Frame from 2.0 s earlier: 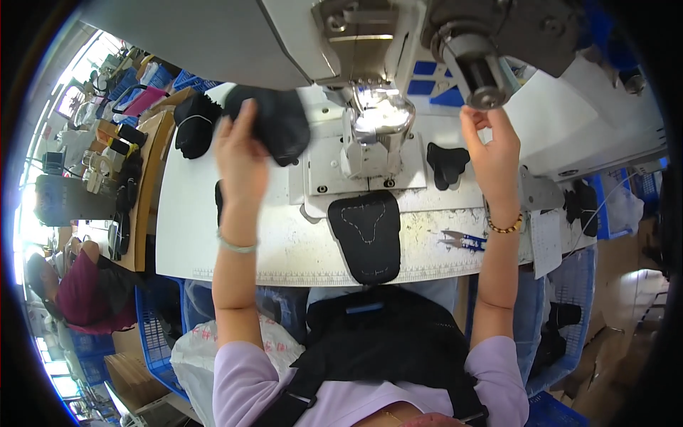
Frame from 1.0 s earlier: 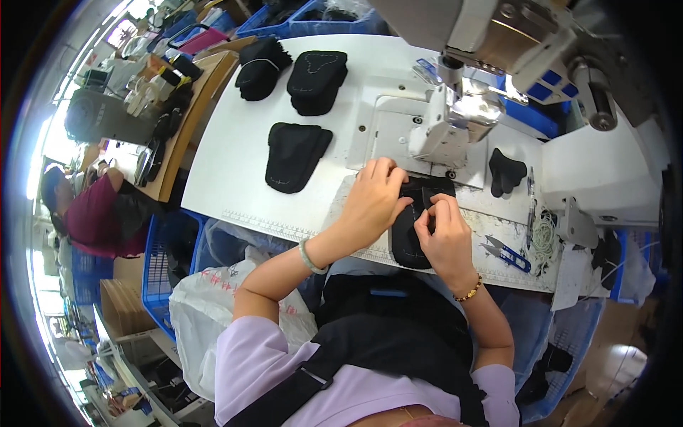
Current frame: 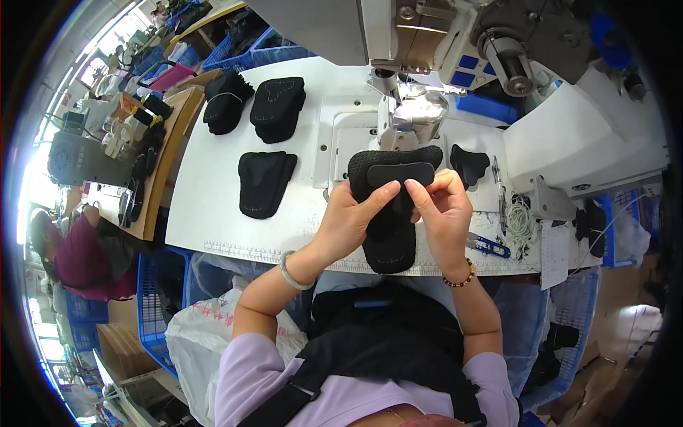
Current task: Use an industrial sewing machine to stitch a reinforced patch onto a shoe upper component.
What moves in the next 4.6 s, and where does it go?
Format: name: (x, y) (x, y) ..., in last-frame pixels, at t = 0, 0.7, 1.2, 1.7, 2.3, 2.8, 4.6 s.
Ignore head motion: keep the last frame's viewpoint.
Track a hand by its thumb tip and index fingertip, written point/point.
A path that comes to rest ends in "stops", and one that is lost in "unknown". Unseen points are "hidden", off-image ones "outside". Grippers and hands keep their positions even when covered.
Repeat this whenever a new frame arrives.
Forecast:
black mesh shoe tongue: (393, 190) (391, 176) (386, 175) (381, 164) (390, 133) (393, 133) (388, 124)
black T-shaped patch: (400, 178) (398, 166) (391, 163) (385, 145) (386, 114) (387, 114) (381, 107)
left hand: (390, 182)/(400, 185) (390, 173)/(396, 171) (382, 165)/(390, 163) (377, 144)/(385, 144) (373, 100)/(383, 99) (375, 100)/(383, 97) (375, 96)/(388, 96)
right hand: (410, 185)/(426, 192) (405, 176)/(423, 182) (442, 170)/(458, 168) (423, 173)/(397, 182) (394, 161)/(401, 121) (402, 153)/(406, 121) (423, 152)/(402, 128)

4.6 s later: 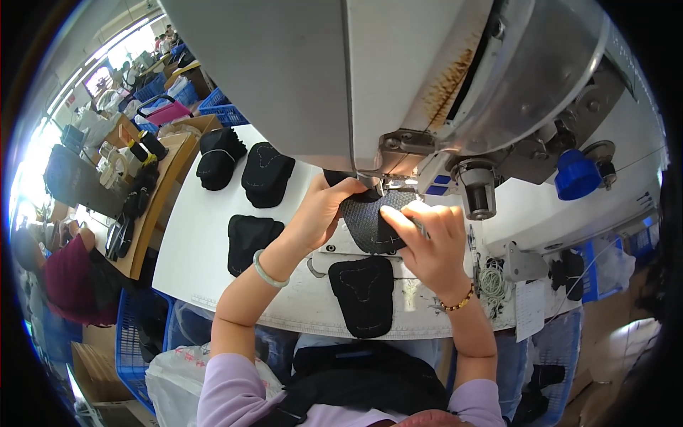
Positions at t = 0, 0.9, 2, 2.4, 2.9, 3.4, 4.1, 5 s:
black mesh shoe tongue: (371, 212) (369, 208) (374, 209) (372, 211) (370, 213) (372, 213) (383, 217) (388, 215)
black T-shaped patch: (366, 194) (342, 186) (354, 198) (356, 206) (368, 215) (368, 214) (385, 221) (390, 218)
left hand: (361, 179)/(373, 178) (359, 188)/(373, 185) (343, 180)/(354, 181) (350, 193)/(360, 186) (361, 208)/(365, 208) (323, 224)/(325, 203) (363, 231)/(384, 203) (362, 229)/(381, 210)
right hand: (402, 231)/(385, 213) (428, 225)/(408, 209) (426, 201)/(427, 189) (439, 203)/(448, 190) (401, 235)/(396, 255) (406, 228)/(394, 249) (411, 223)/(399, 242) (412, 236)/(405, 224)

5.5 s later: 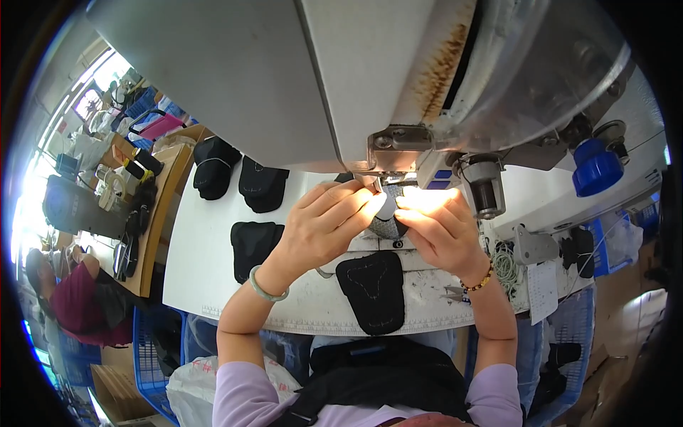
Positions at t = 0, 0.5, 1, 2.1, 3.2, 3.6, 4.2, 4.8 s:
black mesh shoe tongue: (385, 208) (376, 202) (376, 200) (381, 200) (363, 216) (378, 220) (385, 216) (381, 203)
black T-shaped patch: (386, 207) (375, 199) (369, 195) hidden (353, 218) (377, 224) (386, 219) (381, 202)
left hand: (357, 216)/(373, 203) (354, 200)/(363, 188) (348, 196)/(361, 187) (351, 206)/(365, 195) (345, 218)/(364, 194) (355, 236)/(375, 204) (363, 233)/(374, 204) (358, 210)/(368, 190)
right hand: (405, 224)/(397, 216) (392, 225)/(380, 210) (392, 219)/(389, 206) (395, 219)/(393, 207) (399, 219)/(402, 209) (392, 237)/(391, 226) (409, 239)/(406, 230) (404, 225)/(394, 215)

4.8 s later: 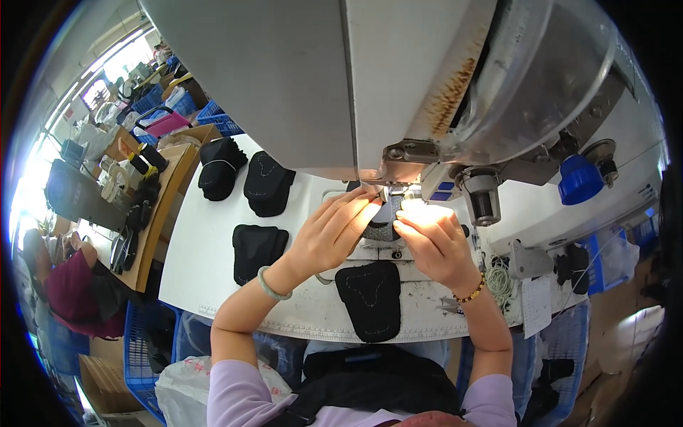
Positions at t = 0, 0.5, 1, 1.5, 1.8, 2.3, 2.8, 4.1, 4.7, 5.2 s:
black mesh shoe tongue: (384, 213) (381, 208) (357, 200) (360, 212) (357, 214) (365, 224) (371, 224) (384, 224) (383, 221) (348, 203)
black T-shaped patch: (384, 212) (377, 201) (361, 197) (373, 201) (368, 199) (362, 199) (351, 207) (364, 197) (368, 201) (340, 190)
left hand: (361, 219)/(373, 200) (357, 209)/(368, 192) (354, 178)/(362, 161) (359, 193)/(372, 184) (357, 191)/(372, 183) (360, 204)/(369, 205) (361, 221)/(368, 215) (370, 201)/(373, 196) (359, 198)/(371, 193) (304, 173)/(306, 167)
right hand: (405, 236)/(396, 225) (400, 228)/(397, 216) (400, 222)/(397, 210) (401, 226)/(397, 211) (401, 227)/(396, 212) (386, 244)/(377, 231) (404, 243)/(395, 231) (417, 236)/(402, 221) (435, 224)/(430, 212) (474, 188)/(481, 180)

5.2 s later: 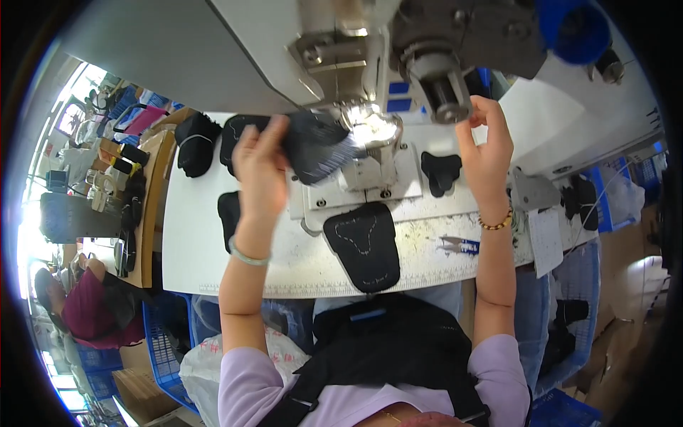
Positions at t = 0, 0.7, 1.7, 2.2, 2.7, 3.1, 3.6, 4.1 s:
black mesh shoe tongue: (316, 145) (241, 221) stops
black mesh shoe tongue: (364, 246) (364, 250) (359, 218) (360, 208) (351, 212) (332, 204) (329, 178) (343, 169)
black T-shaped patch: (306, 133) (239, 214) stops
black T-shaped patch: (440, 172) (435, 174) (373, 202) (372, 193) (362, 196) (341, 180) (333, 152) (343, 146)
left hand: (272, 126)/(274, 120) (346, 238)/(337, 212) (357, 204)/(363, 193) (369, 197)/(372, 197) (357, 192)/(362, 192) (336, 176)/(344, 169) (324, 136)/(334, 131) (335, 127)/(341, 122)
right hand: (459, 115)/(466, 105) (446, 172)/(453, 172) (386, 209)/(398, 198) (384, 197)/(398, 202) (410, 189)/(424, 185) (384, 197)/(363, 214) (361, 192)/(354, 160) (364, 184)/(364, 150)

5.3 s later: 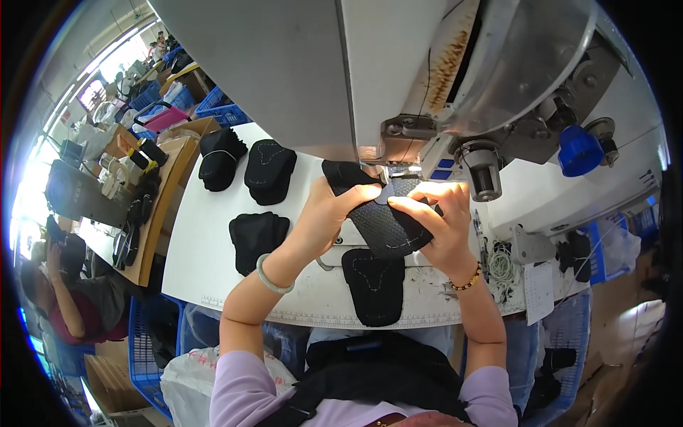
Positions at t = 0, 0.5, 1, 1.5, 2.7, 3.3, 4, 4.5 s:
black mesh shoe tongue: (382, 212) (376, 207) (378, 202) (375, 198) (375, 197) (374, 200) (371, 202) (386, 198)
black T-shaped patch: (374, 190) (372, 184) (368, 183) (348, 173) (350, 190) (356, 196) (378, 208) (390, 205)
left hand: (373, 186)/(379, 179) (369, 172)/(376, 167) (369, 171)/(377, 165) (364, 174)/(375, 174) (372, 195)/(373, 183) (358, 182)/(363, 173) (371, 193)/(371, 189) (354, 223)/(375, 195)
right hand: (399, 225)/(394, 200) (406, 219)/(389, 193) (410, 228)/(388, 206) (410, 223)/(399, 199) (426, 200)/(427, 190) (437, 196)/(444, 178) (415, 212)/(412, 219) (406, 218)/(394, 233)

